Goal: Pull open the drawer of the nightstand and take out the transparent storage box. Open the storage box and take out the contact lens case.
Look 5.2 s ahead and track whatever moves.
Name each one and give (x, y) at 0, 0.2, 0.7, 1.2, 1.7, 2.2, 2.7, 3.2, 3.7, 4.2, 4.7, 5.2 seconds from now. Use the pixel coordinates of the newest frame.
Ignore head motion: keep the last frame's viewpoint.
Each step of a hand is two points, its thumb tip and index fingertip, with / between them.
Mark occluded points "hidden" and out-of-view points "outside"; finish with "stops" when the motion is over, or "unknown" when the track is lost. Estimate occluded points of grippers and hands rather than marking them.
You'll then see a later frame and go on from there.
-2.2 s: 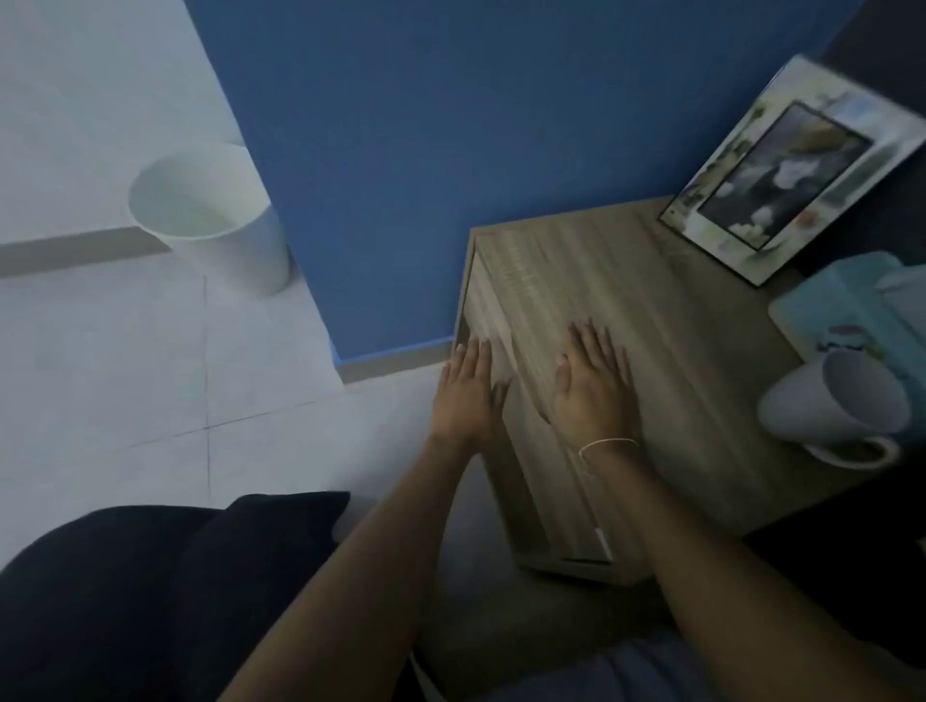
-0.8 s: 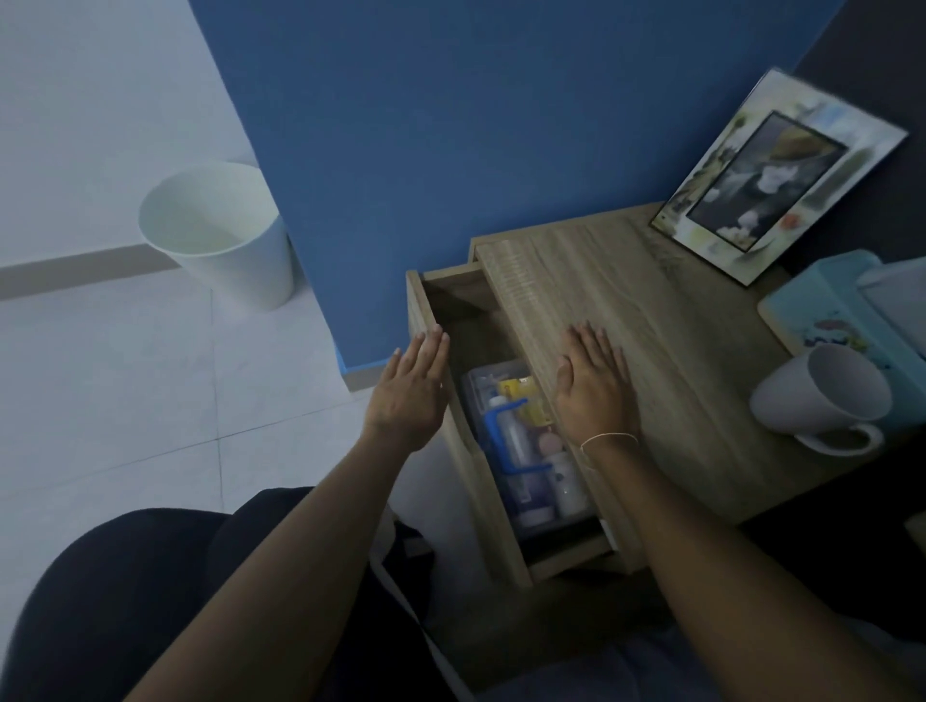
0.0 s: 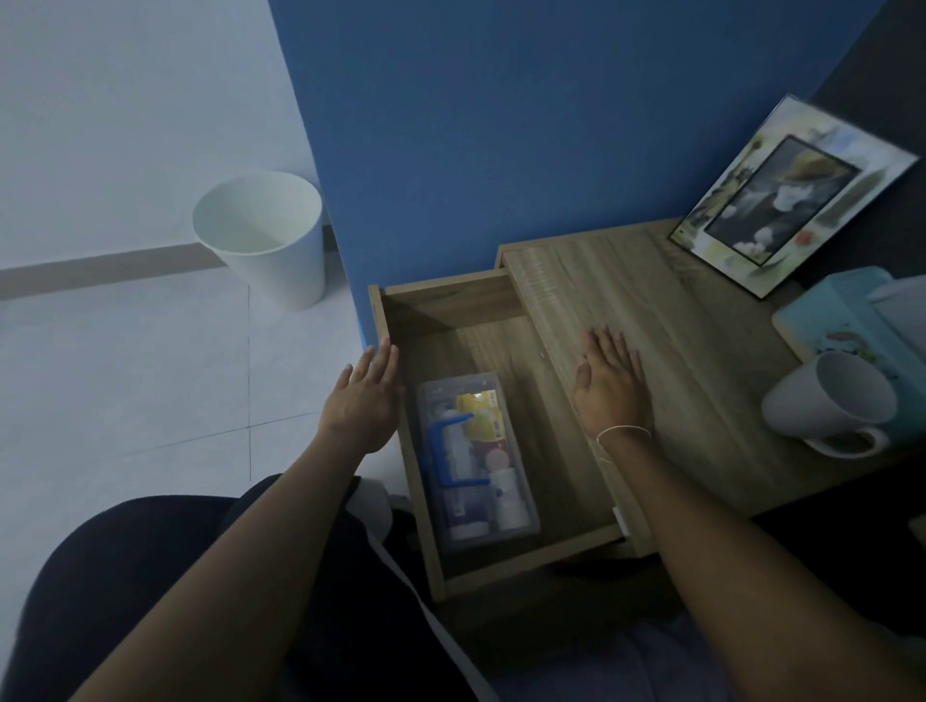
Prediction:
transparent storage box with blue handle: (476, 460) (476, 460) (476, 460) (467, 452) (494, 355) (620, 336) (637, 339) (642, 318) (634, 283) (627, 261) (624, 261) (625, 254)
left hand: (401, 384)/(393, 343) (406, 384)/(393, 343) (482, 371)/(469, 335) (497, 385)/(461, 387) (518, 253)/(469, 269) (604, 240)/(546, 254) (611, 250)/(562, 263) (601, 309)/(600, 264) (602, 266)/(594, 227) (601, 243)/(591, 206) (589, 250)/(575, 214) (591, 257)/(579, 277)
right hand: (587, 361)/(593, 332) (586, 361)/(596, 334) (453, 433)/(513, 393) (451, 445)/(499, 414) (481, 333)/(515, 311) (612, 309)/(623, 291) (635, 308)/(646, 280) (652, 348)/(689, 321) (652, 297)/(686, 269) (649, 272)/(680, 240) (643, 269)/(682, 233) (630, 295)/(666, 251)

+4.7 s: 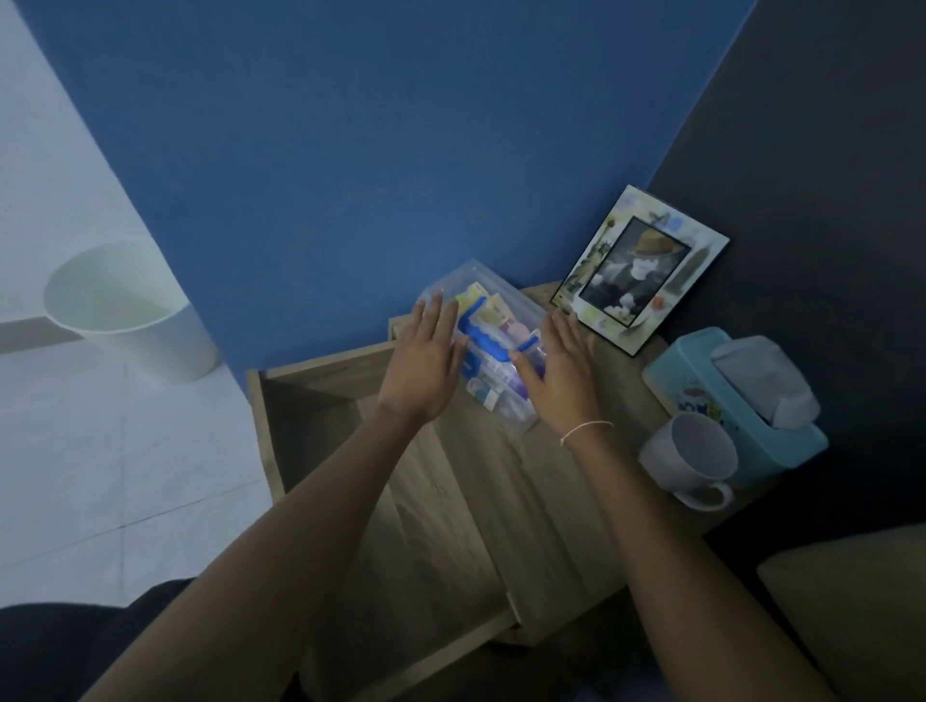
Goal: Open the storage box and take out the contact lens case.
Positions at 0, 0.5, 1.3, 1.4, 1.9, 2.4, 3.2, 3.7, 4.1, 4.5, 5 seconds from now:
transparent storage box with blue handle: (495, 344) (497, 335) (499, 337) (498, 337) (503, 345) (521, 339) (516, 348) stops
left hand: (461, 335)/(448, 299) (466, 339)/(461, 355) (460, 374)/(452, 364) (465, 373)/(443, 351) (449, 319)/(421, 277) (470, 290)/(457, 243) (464, 320)/(448, 282) (472, 354)/(462, 318) (487, 398)/(482, 359) (512, 338)/(514, 315) (521, 338)/(515, 326)
right hand: (515, 349)/(548, 312) (506, 373)/(536, 328) (507, 373)/(538, 328) (502, 379)/(534, 328) (532, 374)/(577, 331) (599, 303)/(646, 275) (598, 296)/(654, 269) (594, 380)/(625, 361) (537, 456)/(559, 428) (530, 461)/(550, 439) (529, 457)/(553, 436)

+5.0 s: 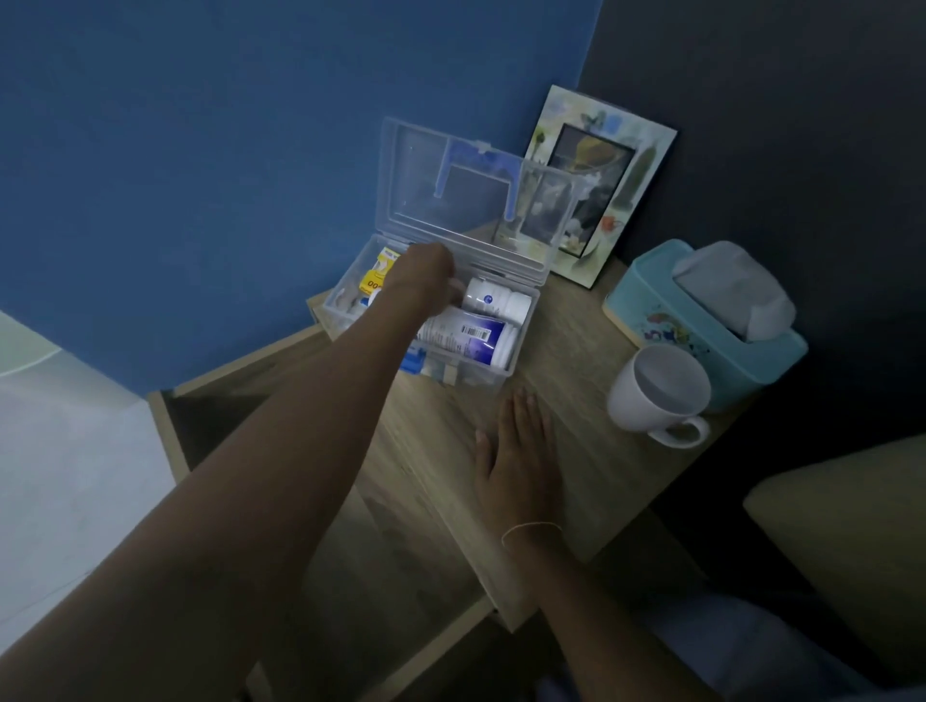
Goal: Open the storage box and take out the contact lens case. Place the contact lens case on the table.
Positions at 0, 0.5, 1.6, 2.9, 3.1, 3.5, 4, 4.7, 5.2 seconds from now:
small clear contact lens case: (449, 280) (447, 265) (474, 488) (495, 466) (496, 469) (501, 472) (514, 503) (517, 523) (519, 529)
round pink lens case cap: (449, 275) (447, 258) (474, 473) (494, 447) (494, 451) (473, 426) (457, 485) (474, 497) (476, 496)
left hand: (455, 295)/(447, 281) (454, 271)/(439, 246) (480, 503)/(480, 454) (506, 474)/(495, 416) (489, 476)/(512, 433) (496, 448)/(462, 426) (462, 504)/(456, 464) (480, 513)/(477, 483) (448, 527)/(479, 481)
right hand: (485, 429)/(510, 397) (484, 429)/(512, 396) (489, 458)/(447, 472) (514, 436)/(469, 448) (513, 438)/(471, 452) (508, 454)/(484, 444) (494, 515)/(505, 483) (490, 534)/(510, 499) (490, 534)/(510, 504)

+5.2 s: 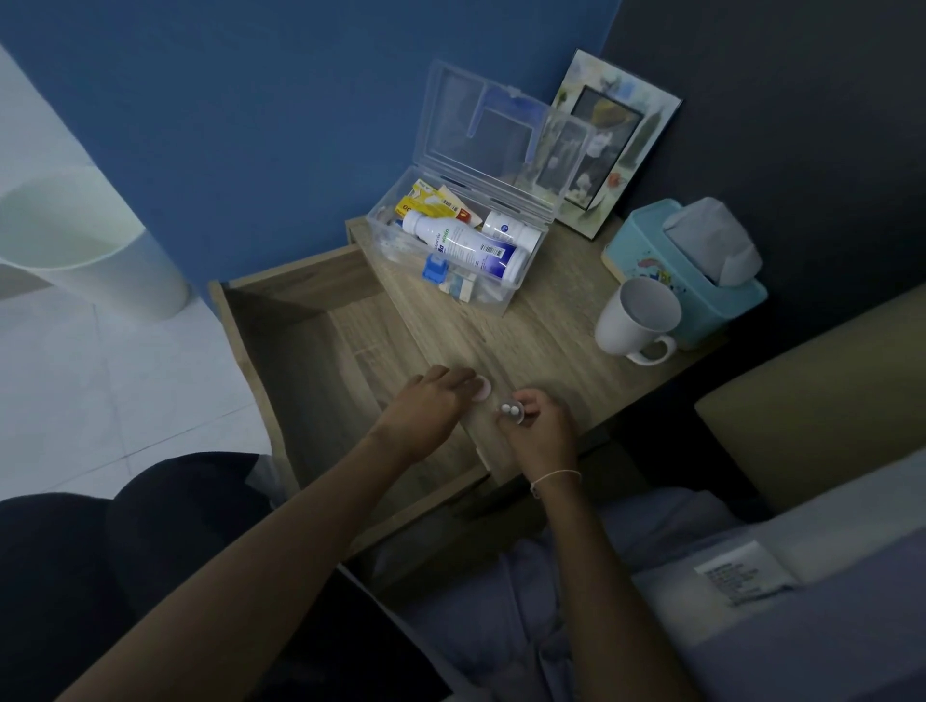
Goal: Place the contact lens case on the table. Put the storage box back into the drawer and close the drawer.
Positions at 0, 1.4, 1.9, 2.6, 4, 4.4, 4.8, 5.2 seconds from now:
white mug: (638, 318) (621, 320) (556, 339) (552, 349) stops
left hand: (455, 404)/(483, 372) (458, 345)/(455, 309) (459, 346)/(455, 309) (452, 339)/(448, 304) (395, 197)/(381, 176) (408, 180)/(384, 136) (407, 230)/(385, 187) (408, 237)/(388, 190)
right hand: (488, 415)/(506, 395) (594, 333)/(633, 326) (531, 362)/(570, 346) (545, 357)/(605, 344) (557, 164)/(568, 135) (526, 252)/(530, 200) (512, 271)/(507, 227) (493, 257)/(503, 231)

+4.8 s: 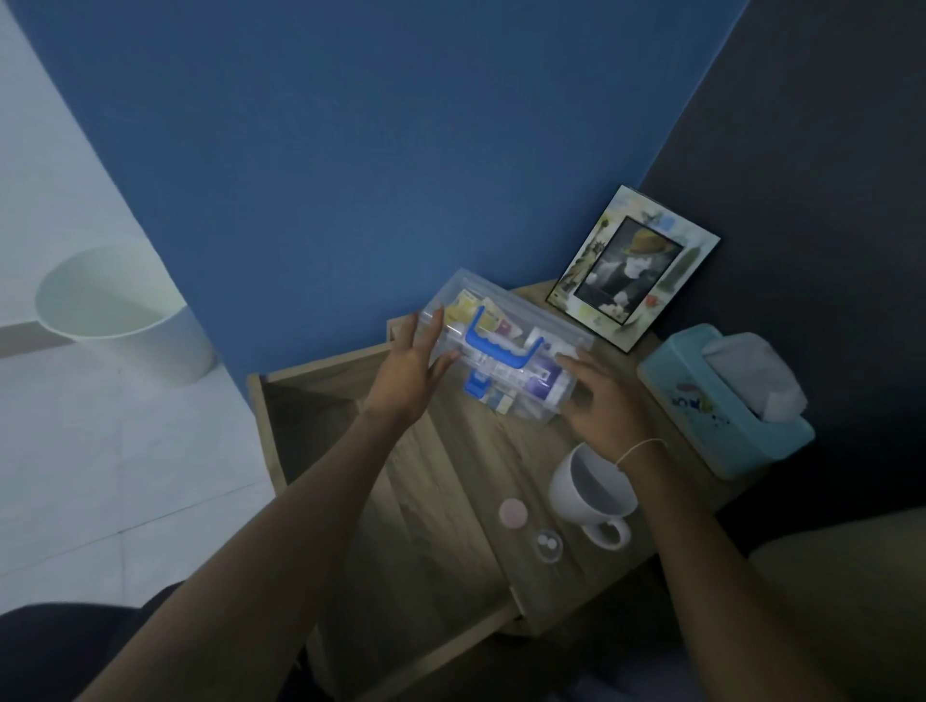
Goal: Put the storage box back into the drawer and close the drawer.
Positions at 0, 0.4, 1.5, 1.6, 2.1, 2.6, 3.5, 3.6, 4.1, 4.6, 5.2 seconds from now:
transparent storage box with blue handle: (506, 344) (503, 346) (503, 344) (503, 343) (503, 343) (504, 343) (502, 350) (501, 350) (478, 349) (411, 345) (361, 470)
left hand: (457, 349)/(438, 304) (456, 354)/(440, 307) (481, 368)/(471, 331) (485, 366)/(471, 331) (489, 387)/(471, 313) (488, 383)/(471, 324) (456, 327)/(412, 291) (454, 318)/(404, 295) (448, 323)/(399, 320) (380, 313)/(334, 300) (338, 442)/(320, 411)
right hand: (558, 397)/(555, 351) (540, 381)/(550, 354) (518, 370)/(543, 323) (518, 371)/(542, 323) (519, 370)/(544, 323) (519, 371)/(544, 324) (552, 341)/(576, 306) (535, 350)/(567, 313) (507, 353)/(540, 340) (440, 335)/(454, 318) (390, 465)/(402, 439)

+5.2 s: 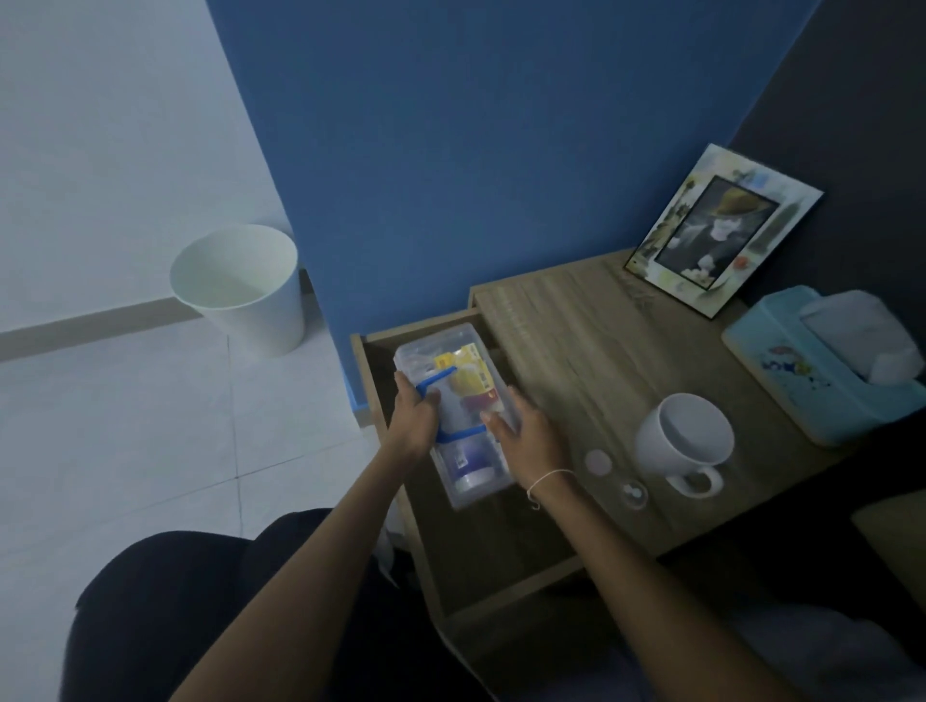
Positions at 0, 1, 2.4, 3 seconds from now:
wooden nightstand drawer: (475, 470) (475, 470) (475, 451) (514, 441)
transparent storage box with blue handle: (457, 414) (460, 441) stops
left hand: (436, 389)/(417, 364) (453, 430)/(439, 387) (408, 396)/(371, 372) (468, 381)/(439, 351)
right hand: (485, 409)/(493, 389) (474, 453)/(489, 417) (529, 370)/(537, 340) (530, 371)/(537, 341)

